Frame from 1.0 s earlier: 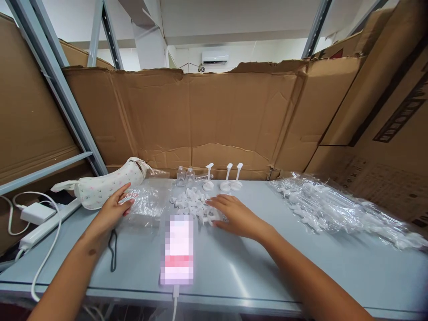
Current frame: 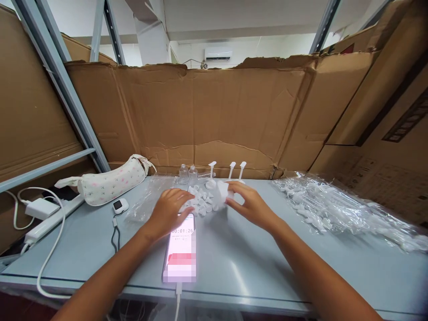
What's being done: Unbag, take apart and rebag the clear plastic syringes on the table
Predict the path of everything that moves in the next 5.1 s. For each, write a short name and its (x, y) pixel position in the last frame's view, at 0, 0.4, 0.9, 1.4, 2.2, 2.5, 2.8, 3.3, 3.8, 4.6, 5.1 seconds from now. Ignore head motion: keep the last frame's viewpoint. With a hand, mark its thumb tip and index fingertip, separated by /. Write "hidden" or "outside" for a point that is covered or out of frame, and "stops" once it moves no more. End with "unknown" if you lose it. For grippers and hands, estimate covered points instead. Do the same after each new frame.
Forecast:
clear syringe barrel: (215, 193) (224, 190) (216, 196) (207, 191) (206, 183) (207, 182) (218, 195) (213, 201) (215, 197) (227, 182) (220, 180)
white syringe plunger with cap: (224, 190) (240, 176) (231, 186) (240, 178) (243, 185) (247, 185) (240, 176) stops
small white nozzle tip: hidden hidden hidden hidden hidden hidden (196, 198) (192, 202) (194, 199) (207, 220) (205, 220)
left hand: (187, 206)/(190, 199) (217, 206)/(213, 205) (209, 209)/(201, 210) (197, 188)/(194, 212) (199, 192)/(200, 202) (199, 193)/(199, 201) (202, 203)/(203, 197) (196, 190)/(192, 212) (202, 203)/(201, 197) (208, 227)/(217, 221) (207, 222)/(212, 217)
right hand: (226, 201)/(220, 196) (244, 176)/(235, 174) (238, 180)/(230, 181) (249, 175)/(244, 172) (244, 190)/(244, 187) (247, 191)/(253, 187) (238, 179)/(229, 185) (227, 203)/(214, 193) (231, 196)/(218, 186) (220, 188)/(225, 177) unknown

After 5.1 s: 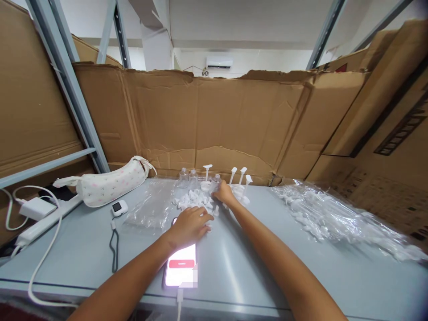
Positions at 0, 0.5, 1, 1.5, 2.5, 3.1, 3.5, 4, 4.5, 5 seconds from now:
clear plastic bag: hidden hidden (322, 202) (296, 168) (217, 206) (218, 209) (221, 220) (222, 210) (225, 195) (218, 179)
clear syringe barrel: hidden hidden hidden (320, 187) hidden hidden hidden (218, 214) (219, 202) (205, 189)
white syringe plunger with cap: hidden hidden hidden (302, 180) hidden hidden hidden (235, 210) (237, 194) hidden
left hand: (209, 227)/(213, 223) (208, 224)/(212, 220) (208, 221)/(213, 219) (212, 214)/(221, 209) (204, 213)/(211, 202) (206, 215)/(209, 202) (206, 215)/(211, 208) (207, 212)/(210, 195) (204, 209)/(205, 194) (197, 200)/(194, 197)

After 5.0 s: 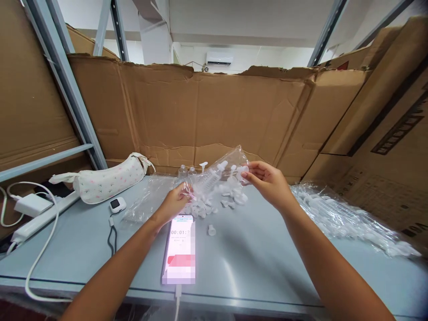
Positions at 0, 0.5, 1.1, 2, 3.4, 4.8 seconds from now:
clear plastic bag: (217, 176) (221, 168) (234, 156) (258, 157) (208, 154) (210, 220)
clear syringe barrel: (204, 186) (195, 191) (191, 188) (242, 228) (270, 265) (270, 265)
white syringe plunger with cap: hidden hidden hidden (226, 232) (274, 293) (274, 293)
left hand: (196, 197)/(193, 194) (181, 194)/(182, 193) (175, 189)/(176, 187) (212, 234)/(212, 237) (189, 171)/(184, 159) (198, 195)/(192, 165)
right hand: (241, 174)/(241, 169) (247, 159)/(247, 150) (264, 151)/(265, 147) (300, 160)/(303, 162) (229, 153)/(233, 147) (216, 187)/(213, 168)

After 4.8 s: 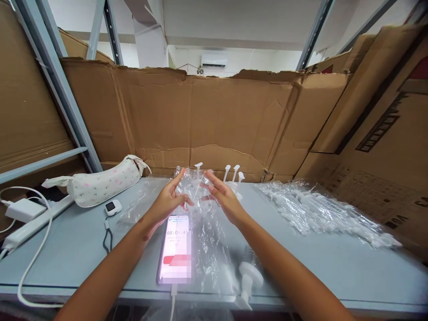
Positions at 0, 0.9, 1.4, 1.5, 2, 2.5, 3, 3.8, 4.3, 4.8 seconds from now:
clear plastic bag: (204, 218) (206, 186) (214, 182) (211, 180) (195, 186) (154, 188) (147, 203) stops
clear syringe barrel: (247, 251) (247, 251) (247, 251) (247, 251) (247, 251) (247, 251) (250, 258) (218, 188) (217, 198) (210, 201)
white syringe plunger with cap: (249, 279) (249, 279) (249, 279) (249, 279) (249, 279) (249, 279) (258, 290) (238, 185) (238, 191) (226, 194)
left hand: (192, 195)/(186, 166) (185, 194)/(194, 185) (196, 226)/(207, 203) (198, 213)/(206, 202) (185, 196)/(188, 183) (139, 206)/(137, 183) (130, 208)/(132, 195) (206, 194)/(203, 189) (203, 201)/(196, 217) (209, 215)/(208, 194)
right hand: (209, 187)/(206, 169) (214, 192)/(207, 181) (228, 181)/(223, 173) (226, 182)/(222, 171) (210, 198)/(202, 187) (225, 227)/(213, 220) (277, 275)/(240, 257) (239, 175)/(236, 182) (239, 186)/(229, 184) (230, 188)/(226, 193)

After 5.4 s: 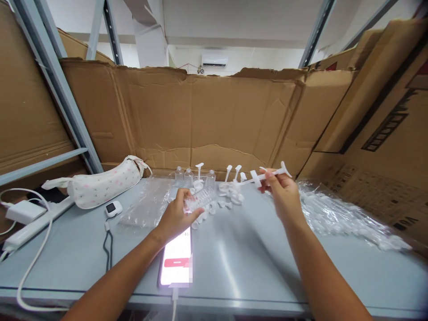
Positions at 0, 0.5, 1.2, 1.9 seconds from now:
clear syringe barrel: (199, 199) (203, 206) (210, 219) (216, 208)
white syringe plunger with cap: (261, 177) (250, 185) stops
left hand: (202, 210)/(194, 196) (203, 214)/(200, 201) (204, 217)/(203, 215) (201, 209)/(202, 205)
right hand: (264, 174)/(258, 175) (249, 191)/(248, 197) (217, 225)/(206, 216) (218, 214)/(215, 199)

